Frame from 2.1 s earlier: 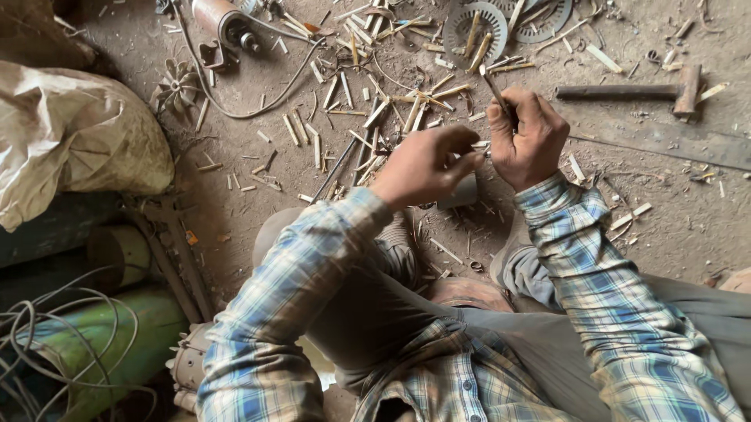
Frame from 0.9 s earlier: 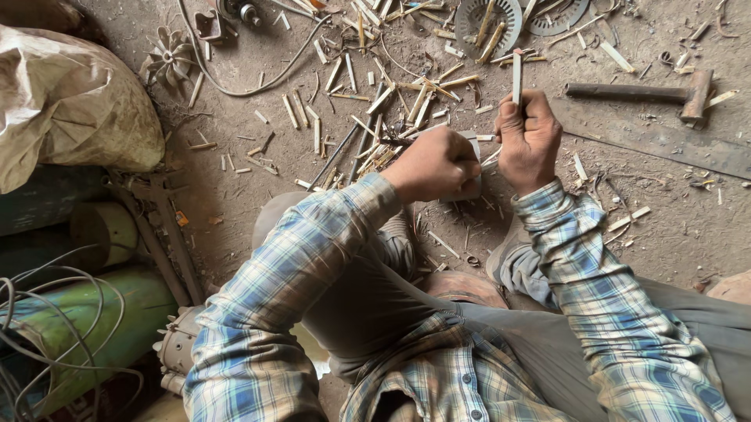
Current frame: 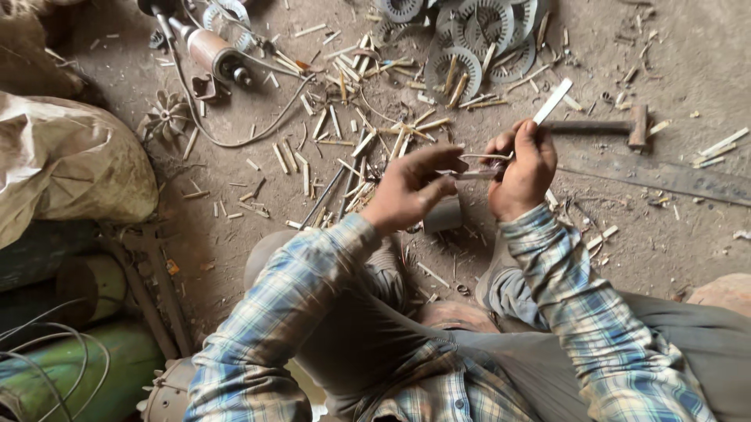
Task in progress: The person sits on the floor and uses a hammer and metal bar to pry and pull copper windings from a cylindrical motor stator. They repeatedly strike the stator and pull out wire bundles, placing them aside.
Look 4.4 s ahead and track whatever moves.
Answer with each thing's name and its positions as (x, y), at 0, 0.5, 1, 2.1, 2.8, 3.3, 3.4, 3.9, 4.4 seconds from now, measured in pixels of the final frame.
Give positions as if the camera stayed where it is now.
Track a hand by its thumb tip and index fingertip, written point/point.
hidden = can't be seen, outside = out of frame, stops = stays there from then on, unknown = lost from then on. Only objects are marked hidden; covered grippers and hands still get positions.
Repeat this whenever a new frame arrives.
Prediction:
copper wire bundle with paper insulation: (498, 168) (464, 178) (454, 193) (478, 186) (473, 185) (470, 168) (457, 165) (397, 171) (363, 161)
hammer with dark handle: (604, 127) (604, 127) (604, 127) (604, 127) (604, 127) (604, 127) (604, 127) (604, 127) (585, 125)
left hand: (450, 181)/(459, 148) (464, 181)/(468, 177) (459, 178)/(460, 171) (427, 150)/(431, 128) (409, 146)/(409, 138) (430, 162)/(407, 139) (434, 176)/(424, 157) (383, 151)/(423, 150) (376, 168)/(380, 164)
right hand: (531, 122)/(518, 129) (469, 148)/(458, 143) (467, 154)/(447, 158) (498, 159)/(503, 146) (485, 153)/(493, 147) (500, 145)/(493, 145) (498, 152)/(488, 148) (399, 183)/(394, 177) (555, 134)/(565, 112)

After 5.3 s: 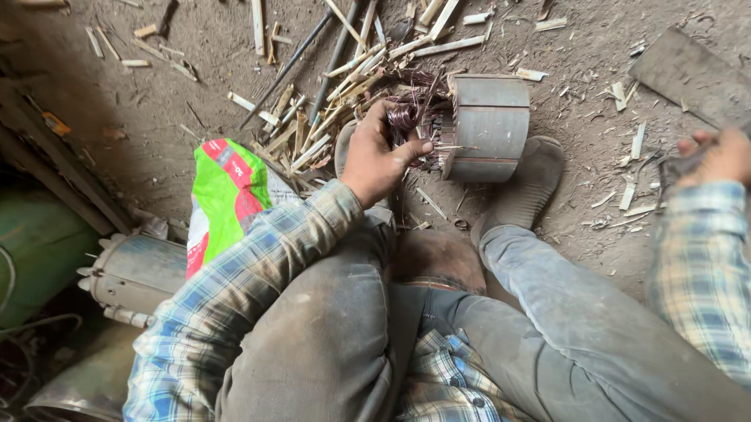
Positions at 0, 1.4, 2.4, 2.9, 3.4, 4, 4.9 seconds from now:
copper wire bundle with paper insulation: (406, 116) (430, 120) (707, 306) hidden hidden outside outside
hammer with dark handle: (678, 170) (581, 181) (604, 169) (614, 163) stops
left hand: (429, 143)/(412, 116) (437, 145)/(415, 113) (681, 366)/(736, 297) unknown
right hand: (722, 105)/(702, 111) (575, 191)/(570, 154) (647, 348)/(659, 340) outside outside outside/(697, 359) outside

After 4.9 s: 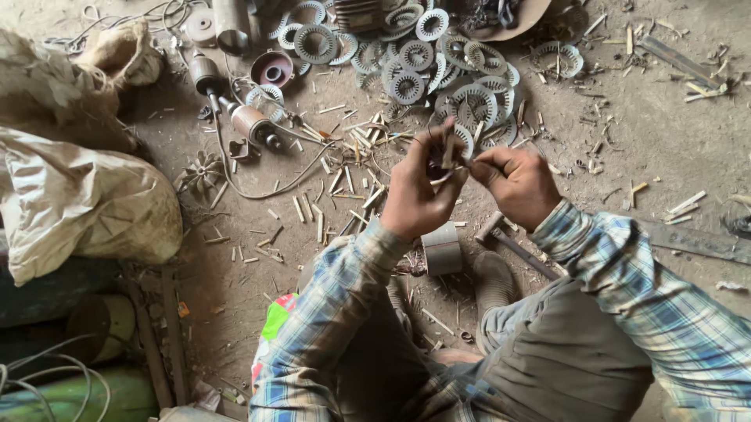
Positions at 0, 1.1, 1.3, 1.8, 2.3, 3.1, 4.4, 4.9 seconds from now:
copper wire bundle with paper insulation: (446, 164) (476, 190) (481, 183) (437, 166) (411, 246) (424, 252) (425, 248) (426, 246)
hammer with dark handle: (516, 249) (516, 249) (516, 249) (516, 249) (514, 247) (508, 234) (455, 235) (463, 222)
left hand: (459, 171)/(453, 135) (486, 203)/(469, 193) (484, 196)/(471, 189) (435, 186)/(433, 177) (410, 254)/(416, 243) (416, 263)/(424, 254) (421, 251)/(425, 237) (418, 249)/(423, 238)
right hand: (475, 168)/(474, 173) (494, 177)/(500, 178) (497, 172)/(502, 174) (563, 148)/(566, 116) (531, 255)/(544, 239) (534, 252)/(529, 239) (477, 252)/(466, 226) (475, 240)/(470, 214)

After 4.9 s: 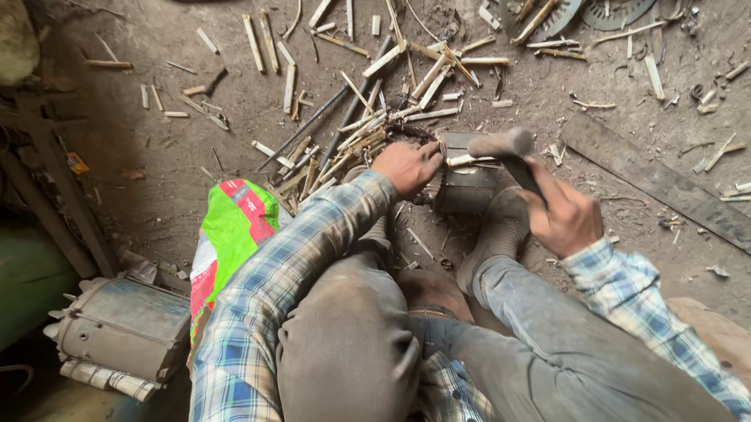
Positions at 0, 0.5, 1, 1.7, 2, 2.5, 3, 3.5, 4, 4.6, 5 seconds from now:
copper wire bundle with paper insulation: (441, 161) (440, 164) (438, 167) (620, 249) (606, 270) (623, 206) (637, 192) (644, 214) (579, 266) (615, 225) (594, 260)
hammer with dark handle: (519, 169) (503, 175) (522, 173) (609, 235) stops
left hand: (429, 162)/(440, 147) (429, 179)/(430, 170) (435, 179)/(431, 176) (566, 223)/(562, 214) (569, 253)/(573, 245) (595, 220)/(585, 208) (581, 189)/(604, 183) (616, 234)/(635, 216) (530, 244)/(514, 250) (586, 244)/(582, 228) (569, 278)/(563, 264)
right hand: (519, 191)/(531, 153) (515, 203)/(517, 165) (528, 192)/(531, 158) (659, 312)/(708, 231) (667, 315)/(674, 270) outside (746, 201)/(725, 200) (724, 183)/(711, 192) (630, 224)/(635, 238) outside outside/(738, 229)

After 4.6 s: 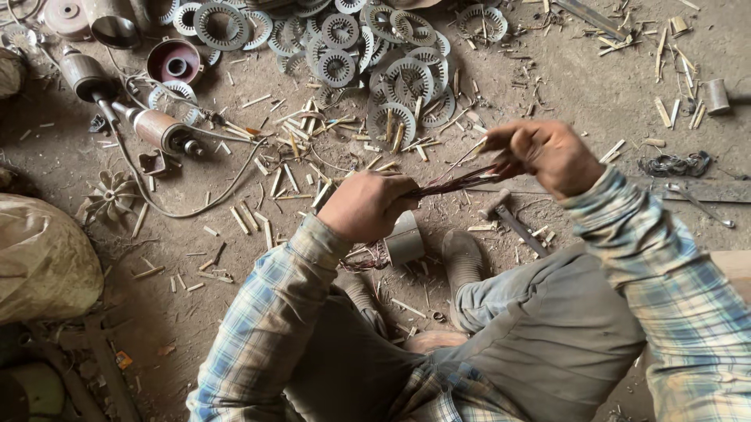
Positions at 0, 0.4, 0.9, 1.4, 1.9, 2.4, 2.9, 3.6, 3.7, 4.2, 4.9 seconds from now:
copper wire bundle with paper insulation: (432, 190) (434, 211) (430, 210) (430, 194) (433, 188) (428, 178) (440, 185) (433, 174) (424, 185) (446, 197) (431, 146)
left hand: (416, 202)/(414, 198) (422, 223)/(423, 222) (417, 226)/(425, 222) (417, 211)/(416, 205) (411, 198)/(400, 199) (411, 197)/(410, 194) (424, 199)/(418, 195) (420, 193)/(428, 191) (421, 197)/(427, 200) (429, 194)/(446, 178) (429, 164)/(406, 165)
right hand: (516, 135)/(492, 140) (488, 159)/(483, 162) (538, 122)/(527, 111) (492, 172)/(496, 138) (495, 172)/(492, 165) (507, 158)/(494, 145) (486, 170)/(486, 175) (496, 155)/(496, 160) (534, 117)/(533, 92) (472, 178)/(461, 174) (455, 160)/(475, 153)

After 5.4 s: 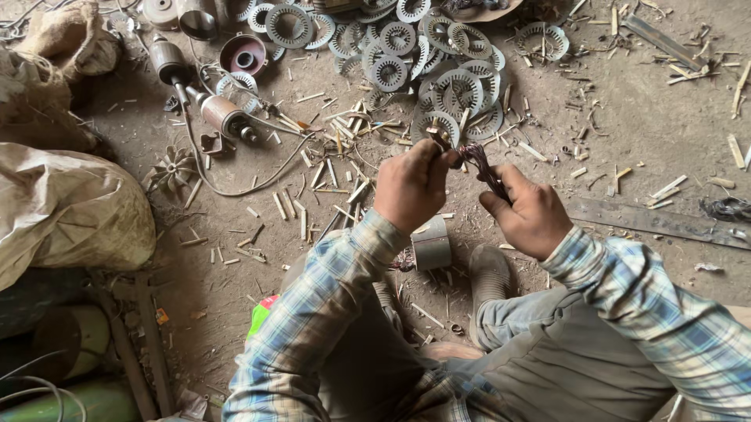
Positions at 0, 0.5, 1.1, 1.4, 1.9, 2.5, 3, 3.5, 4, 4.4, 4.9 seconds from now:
copper wire bundle with paper insulation: (473, 156) (507, 155) (441, 208) (395, 252) (409, 239) (403, 236) (414, 242) (419, 241) (413, 237) stops
hammer with dark handle: (557, 253) (557, 253) (557, 253) (551, 246) (543, 235) (528, 231) (489, 203) (452, 234) (443, 245) (448, 243) (442, 244)
left hand: (450, 152)/(439, 164) (448, 160)/(461, 146) (449, 213)/(444, 197) (394, 261)/(401, 229) (401, 263)/(400, 255) (409, 246)/(403, 254) (409, 260)/(410, 264) (409, 258)/(408, 257) stops
right hand: (486, 196)/(489, 181) (524, 195)/(509, 195) (449, 234)/(431, 223) (478, 219)/(484, 207) (528, 246)/(557, 236) (525, 242)/(532, 243) (491, 213)/(510, 184) (464, 244)/(462, 219) (454, 250)/(448, 225) (460, 249)/(451, 223) (461, 252)/(451, 227)

